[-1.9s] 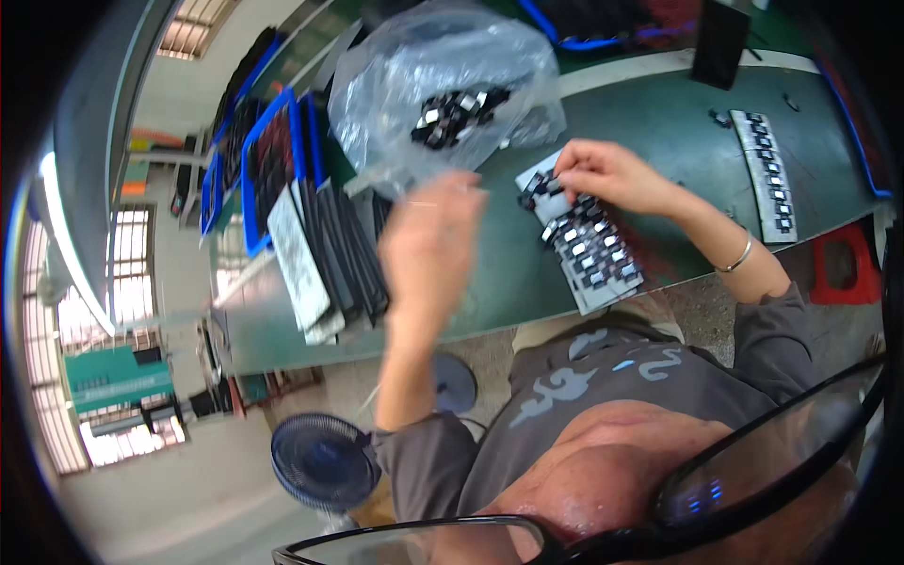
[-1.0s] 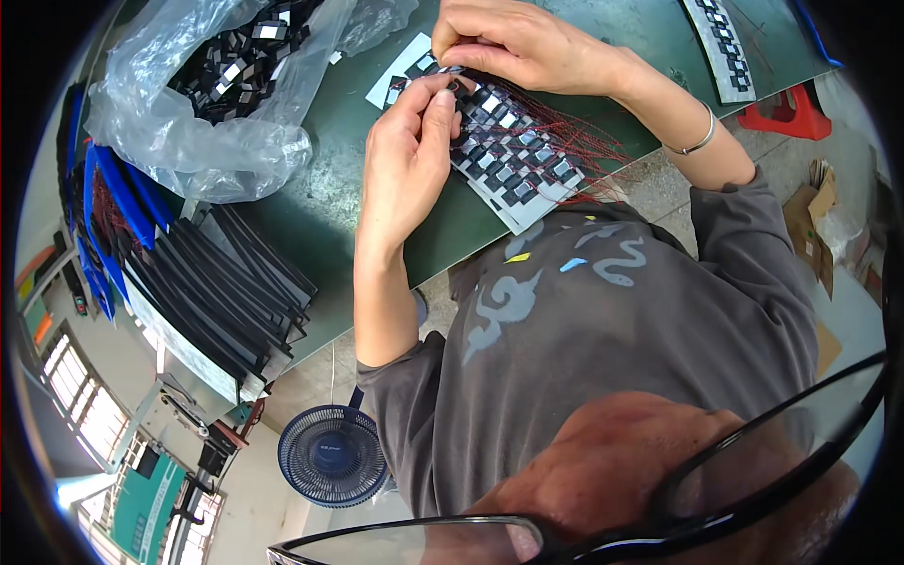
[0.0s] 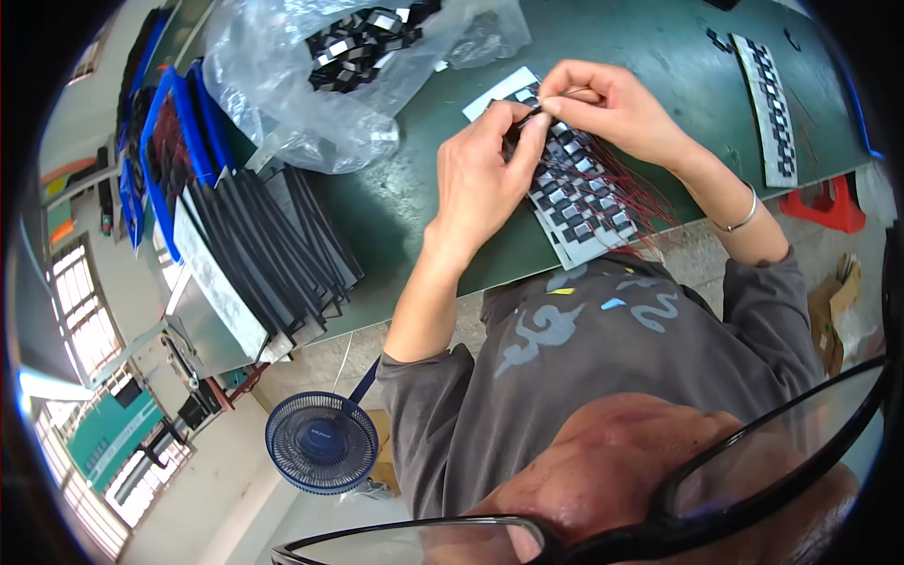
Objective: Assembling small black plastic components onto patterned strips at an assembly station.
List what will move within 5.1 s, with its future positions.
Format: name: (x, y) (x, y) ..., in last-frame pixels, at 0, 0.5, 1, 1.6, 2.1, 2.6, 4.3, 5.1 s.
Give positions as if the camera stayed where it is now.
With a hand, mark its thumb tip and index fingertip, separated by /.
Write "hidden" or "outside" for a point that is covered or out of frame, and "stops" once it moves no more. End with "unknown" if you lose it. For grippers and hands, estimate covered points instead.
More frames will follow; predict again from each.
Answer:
black component with red wires: (534, 113) (531, 95) (530, 86) hidden hidden hidden hidden (547, 35)
left hand: (536, 119)/(525, 122) (396, 50)/(393, 42) (402, 42)/(395, 33) (322, 547)/(230, 516) (338, 550)/(333, 548) (347, 544)/outside outside (398, 46)/(392, 28)
right hand: (547, 107)/(543, 109) (555, 77)/(558, 84) (556, 68)/(557, 75) unknown

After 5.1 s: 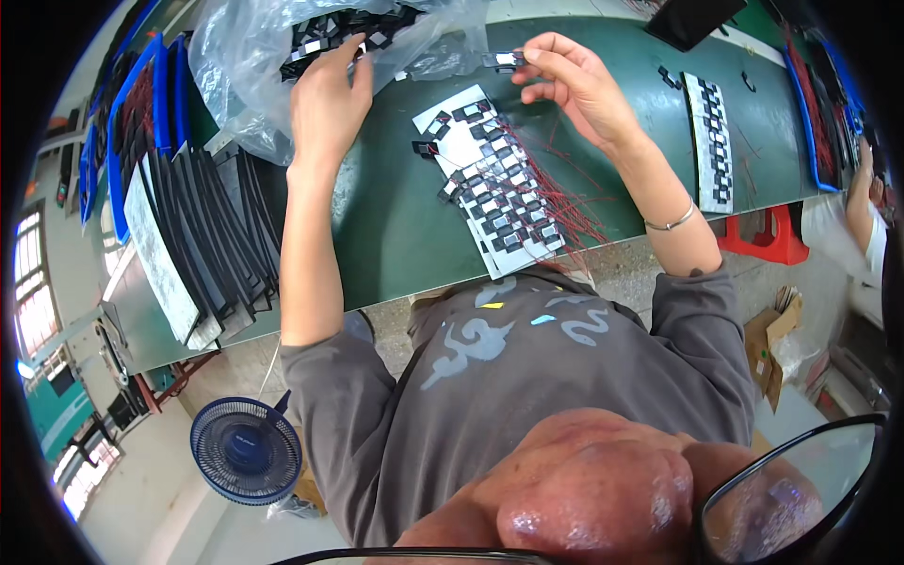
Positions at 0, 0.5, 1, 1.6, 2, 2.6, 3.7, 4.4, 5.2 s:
black component with red wires: (504, 59) (486, 78) (486, 104) (487, 108) (485, 105) hidden hidden hidden hidden
black component with red wires: (476, 109) (476, 109) (476, 109) (476, 109) (476, 109) (476, 109) (487, 121) (493, 88) (493, 75)
left hand: (367, 54)/(365, 37) (476, 112)/(478, 85) (481, 121)/(481, 84) (480, 120)/(483, 89) (469, 114)/(461, 111) (443, 107)/(418, 108) (478, 126)/(492, 138) (364, 79)/(370, 63) (465, 106)/(475, 80)
right hand: (533, 53)/(521, 57) (522, 69)/(504, 72) (503, 94)/(501, 91) (500, 101)/(490, 86) (504, 108)/(492, 87) (517, 71)/(518, 65) (504, 105)/(511, 103) (517, 81)/(510, 81) (530, 66)/(509, 71)

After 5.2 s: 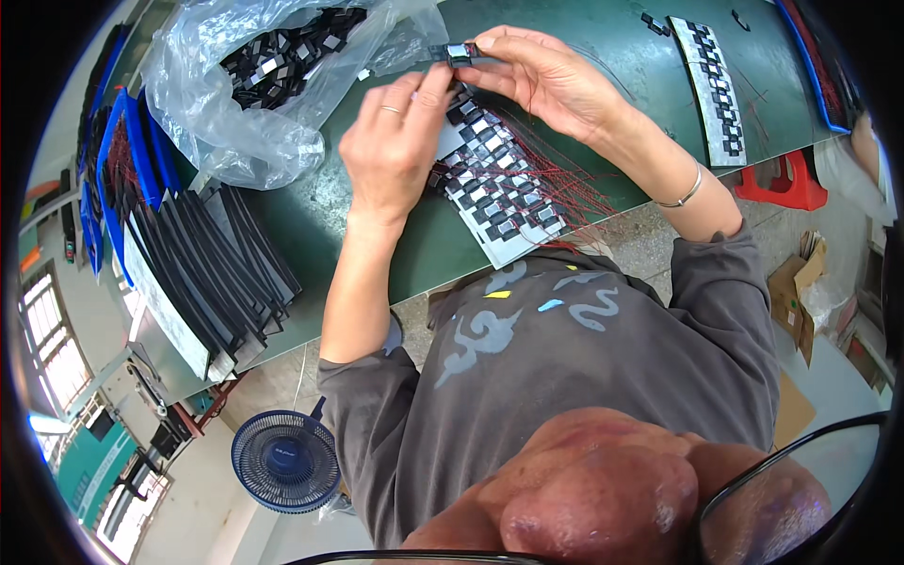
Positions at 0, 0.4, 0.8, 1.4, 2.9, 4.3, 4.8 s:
black component with red wires: (456, 52) (452, 82) (455, 87) (446, 102) hidden hidden hidden
black component with red wires: hidden hidden hidden hidden (453, 99) (443, 36) (434, 48)
small black adhesive piece: hidden hidden hidden hidden hidden (340, 47) (381, 64)
left hand: (433, 92)/(435, 63) (453, 100)/(441, 61) (456, 104)/(442, 67) (422, 104)/(422, 111) (439, 107)/(454, 103) (345, 55)/(350, 48) (434, 90)/(433, 59)
right hand: (492, 35)/(470, 45) (471, 67)/(462, 66) (465, 75)/(454, 76) (460, 117)/(443, 87) (447, 74)/(456, 70) (474, 32)/(471, 38) (483, 31)/(463, 37)

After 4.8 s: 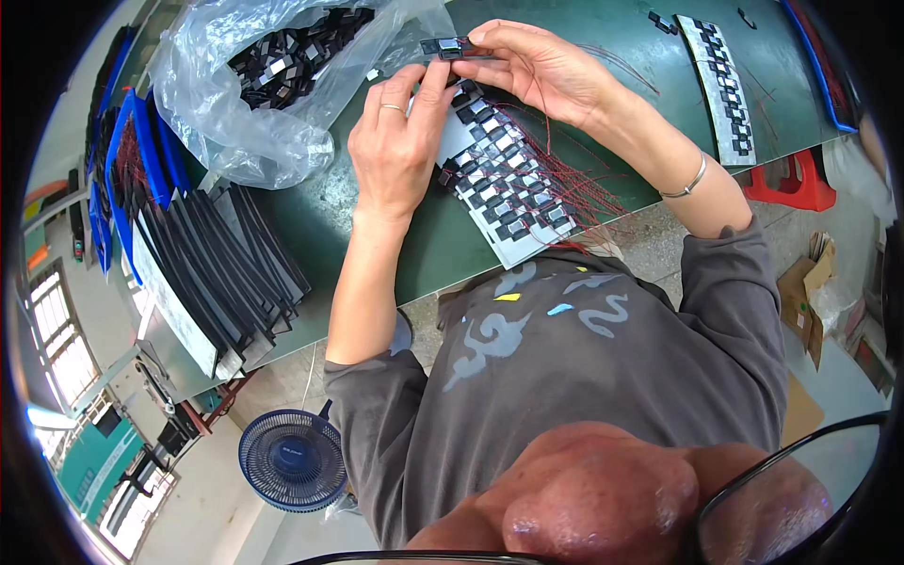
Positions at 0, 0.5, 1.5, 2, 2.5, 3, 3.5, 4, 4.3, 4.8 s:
black component with red wires: (445, 47) (450, 77) (526, 31) hidden hidden hidden hidden hidden hidden hidden
black component with red wires: (465, 93) (465, 93) (465, 93) (468, 94) (472, 94) (476, 95) (460, 90) (456, 86) (458, 89) (458, 67)
small black adhesive piece: (392, 62) (441, 87) hidden hidden hidden hidden hidden hidden hidden hidden
left hand: (445, 89)/(443, 58) (445, 95)/(435, 60) (447, 92)/(423, 74) (436, 80)/(436, 76) (433, 87)/(448, 66) (464, 100)/(475, 98) (451, 96)/(464, 95) (294, 94)/(292, 72) (346, 79)/(338, 68) (334, 84)/(324, 80)
right hand: (493, 30)/(474, 36) (466, 60)/(458, 64) (524, 49)/(520, 26) (474, 82)/(469, 73) (459, 73)/(463, 89) (472, 69)/(483, 67) (469, 85)/(467, 77) (475, 65)/(475, 67) (475, 67)/(476, 71) (484, 49)/(477, 52)

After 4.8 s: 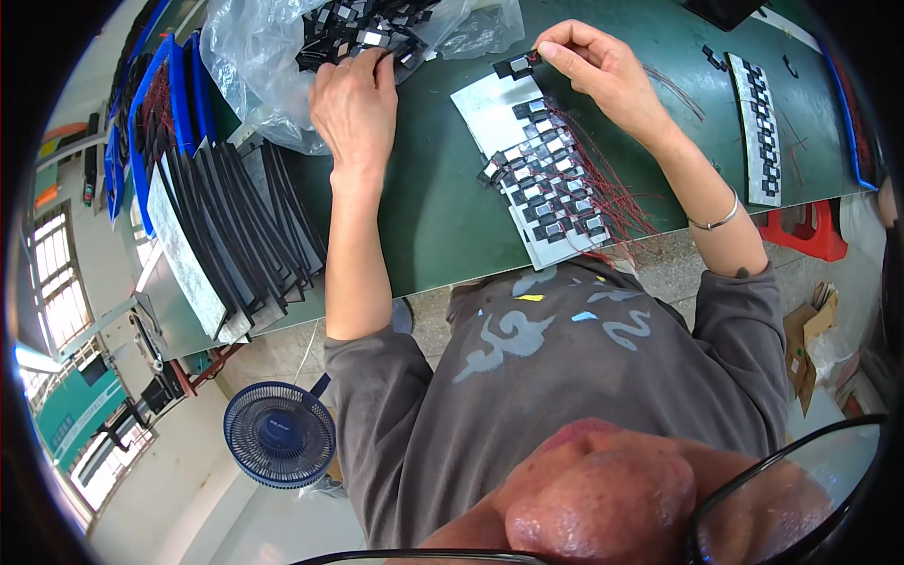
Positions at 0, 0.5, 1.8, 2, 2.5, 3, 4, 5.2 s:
black component with red wires: (517, 65) (528, 49) (517, 88) (519, 90) (518, 86) (533, 128) (591, 56) hidden
left hand: (388, 59)/(378, 53) (414, 53)/(399, 30) (517, 107)/(513, 67) (519, 108)/(513, 68) (514, 98)/(511, 62) (516, 117)/(520, 118) (519, 96)/(501, 73) (509, 103)/(528, 100)
right hand: (546, 52)/(538, 54) (556, 41)/(539, 45) (533, 71)/(520, 74) (531, 76)/(521, 77) (527, 84)/(516, 57) (546, 139)/(538, 108) (606, 74)/(594, 45) (530, 70)/(540, 66)

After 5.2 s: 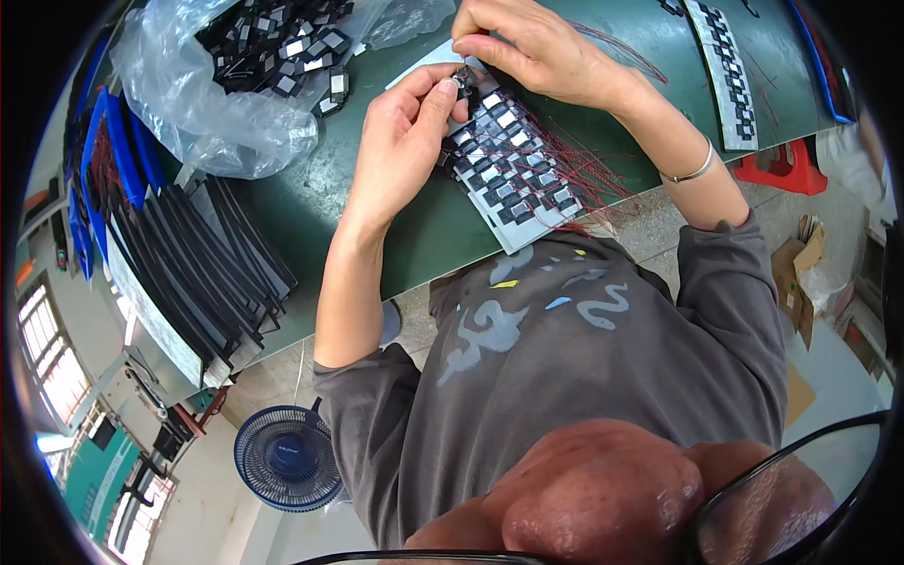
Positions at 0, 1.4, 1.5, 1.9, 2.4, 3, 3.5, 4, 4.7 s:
black component with red wires: (466, 82) (450, 69) (448, 70) (446, 60) (443, 57) (448, 15) (446, 33) (448, 61) (449, 61)
small black adhesive piece: hidden hidden hidden hidden (335, 83) (425, 50) (433, 73) (437, 68) hidden
left hand: (451, 84)/(472, 76) (436, 75)/(437, 65) (436, 76)/(441, 67) (326, 70)/(349, 78) (353, 75)/(330, 74) (437, 60)/(428, 44) (429, 89)/(461, 49) (441, 80)/(440, 41) (443, 79)/(440, 45)
right hand: (467, 44)/(477, 38) (473, 63)/(465, 52) (473, 65)/(465, 52) (473, 48)/(468, 42) (476, 35)/(480, 33) (493, 11)/(472, 21) (484, 22)/(482, 38) (475, 52)/(478, 55) (468, 50)/(459, 33)

